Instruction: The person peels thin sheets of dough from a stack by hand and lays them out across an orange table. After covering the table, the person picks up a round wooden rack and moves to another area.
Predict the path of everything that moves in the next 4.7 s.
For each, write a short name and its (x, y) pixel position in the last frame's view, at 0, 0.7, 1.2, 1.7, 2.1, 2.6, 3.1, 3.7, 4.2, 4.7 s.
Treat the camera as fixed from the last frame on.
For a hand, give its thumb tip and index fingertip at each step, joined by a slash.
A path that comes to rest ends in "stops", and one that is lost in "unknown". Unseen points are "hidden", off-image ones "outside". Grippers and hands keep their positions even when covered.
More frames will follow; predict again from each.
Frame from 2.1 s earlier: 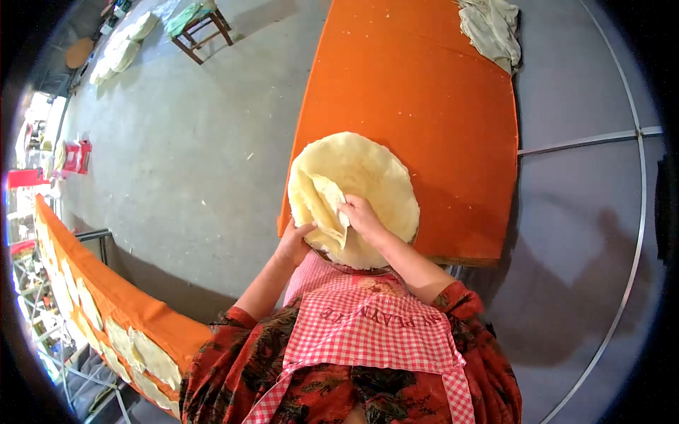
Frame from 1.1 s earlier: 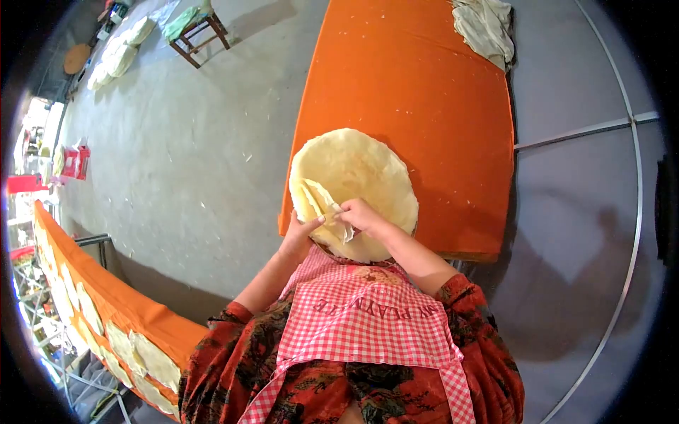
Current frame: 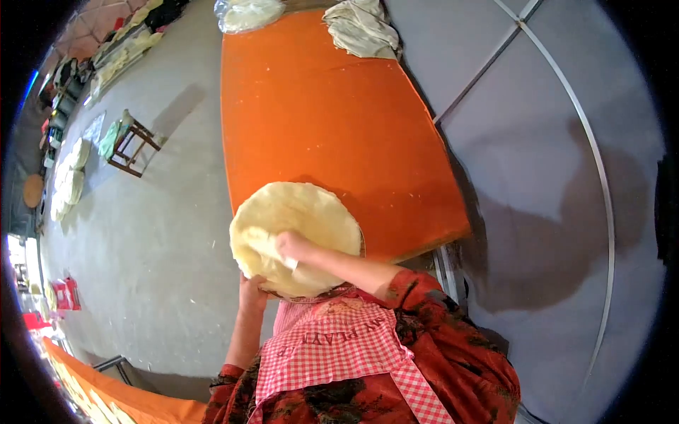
round slatted wooden rack: (299, 244) (288, 252) (279, 254) (281, 252) (287, 243) (279, 253) (286, 251) (288, 248) (275, 245) (256, 255)
thin round dough sheet: (265, 246) (408, 193) stops
thin round dough sheet: hidden (287, 241) (267, 253) (268, 272) (265, 262) (367, 115) (367, 112) (376, 117) (380, 123) (380, 123)
left hand: (263, 280)/(255, 259) (259, 289)/(254, 264) (254, 278)/(248, 262) (257, 278)/(246, 260) (256, 280)/(249, 268) (239, 283)/(247, 276) (241, 281)/(252, 278) (244, 282)/(255, 276) (240, 283)/(251, 274) (236, 281)/(242, 270)
right hand: (278, 249)/(279, 249) (322, 254)/(324, 249) (275, 262)/(282, 263) (270, 280)/(274, 270) (271, 264)/(272, 263) (412, 104)/(415, 97) (345, 193)/(346, 194) (365, 151)/(369, 146) (256, 250)/(266, 253) (231, 262)/(240, 242)

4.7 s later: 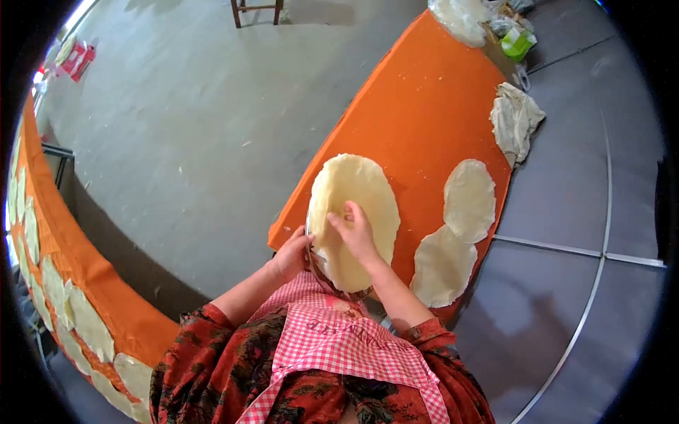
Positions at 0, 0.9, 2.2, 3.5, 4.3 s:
round slatted wooden rack: (350, 230) (358, 244) (379, 21) (439, 21) (452, 22)
thin round dough sheet: (334, 212) (330, 194) (377, 248) stops
thin round dough sheet: hidden (385, 249) (392, 1) (447, 11) (464, 18)
left hand: (312, 235)/(317, 225) (324, 218)/(327, 219) outside/(355, 1) (436, 5)/(433, 15) (451, 15)/(449, 20)
right hand: (331, 219)/(346, 206) (350, 229)/(351, 226) (382, 131)/(376, 131) (438, 13)/(435, 19) (457, 13)/(454, 23)

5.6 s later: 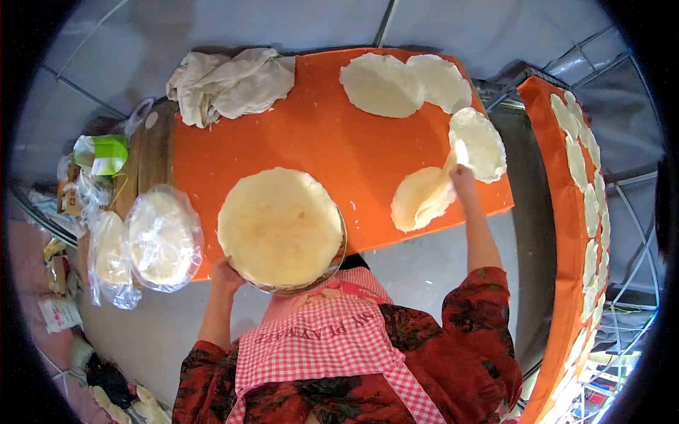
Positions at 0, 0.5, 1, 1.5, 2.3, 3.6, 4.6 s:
round slatted wooden rack: (284, 233) (276, 239) (274, 242) (279, 241) (229, 262) (212, 266) (217, 265)
thin round dough sheet: (426, 195) (419, 188) (391, 206) stops
thin round dough sheet: (280, 226) (277, 229) (275, 230) (273, 235) (306, 138) (307, 143) (307, 143)
thin round dough sheet: hidden hidden hidden hidden (209, 261) (180, 270) (189, 267)
left hand: (231, 256)/(244, 249) (240, 267)/(241, 248) (249, 260)/(250, 251) (258, 260)/(253, 250) (209, 294)/(203, 288) (209, 289)/(201, 278) (212, 290)/(204, 279)
right hand: (454, 171)/(452, 170) (449, 207)/(449, 204) (262, 265)/(271, 255) (270, 253)/(273, 251) (353, 146)/(360, 132) (215, 289)/(217, 281) (217, 290)/(220, 282)

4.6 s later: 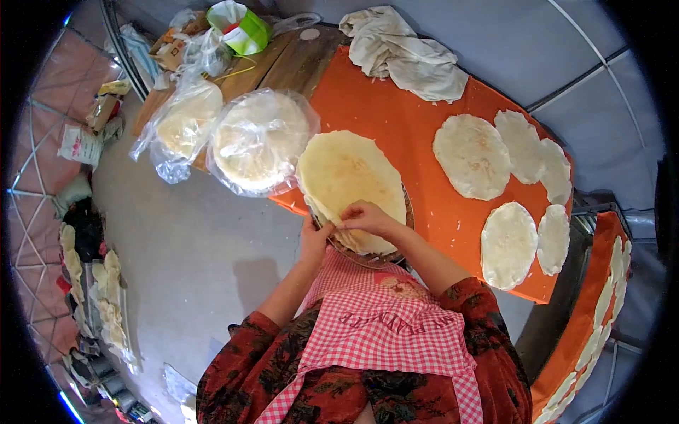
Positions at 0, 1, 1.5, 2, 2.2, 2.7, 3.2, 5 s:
round slatted wooden rack: (354, 204) (328, 204) (329, 215) (329, 221) (329, 221) (315, 221) (314, 231) hidden
thin round dough sheet: (351, 189) (385, 189) (435, 229) stops
thin round dough sheet: hidden (324, 201) (331, 214) (333, 214) (335, 214) (390, 194) (413, 145) hidden
left hand: (333, 223)/(326, 208) (287, 217)/(282, 206) (291, 219)/(289, 209) (301, 225)/(301, 216) (313, 232)/(304, 216) (279, 235)/(274, 222) (275, 248)/(269, 232) unknown
right hand: (342, 226)/(344, 221) (430, 189)/(424, 187) (409, 228)/(414, 215) (333, 238)/(333, 231) (341, 234)/(338, 229) (438, 180)/(437, 183) (441, 114)/(440, 116) unknown

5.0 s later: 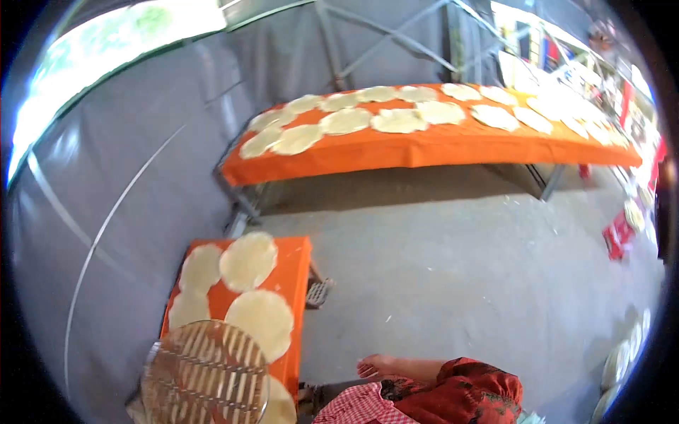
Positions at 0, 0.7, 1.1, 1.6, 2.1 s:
round slatted wooden rack: hidden (479, 180) (547, 176) (582, 165) (613, 169)

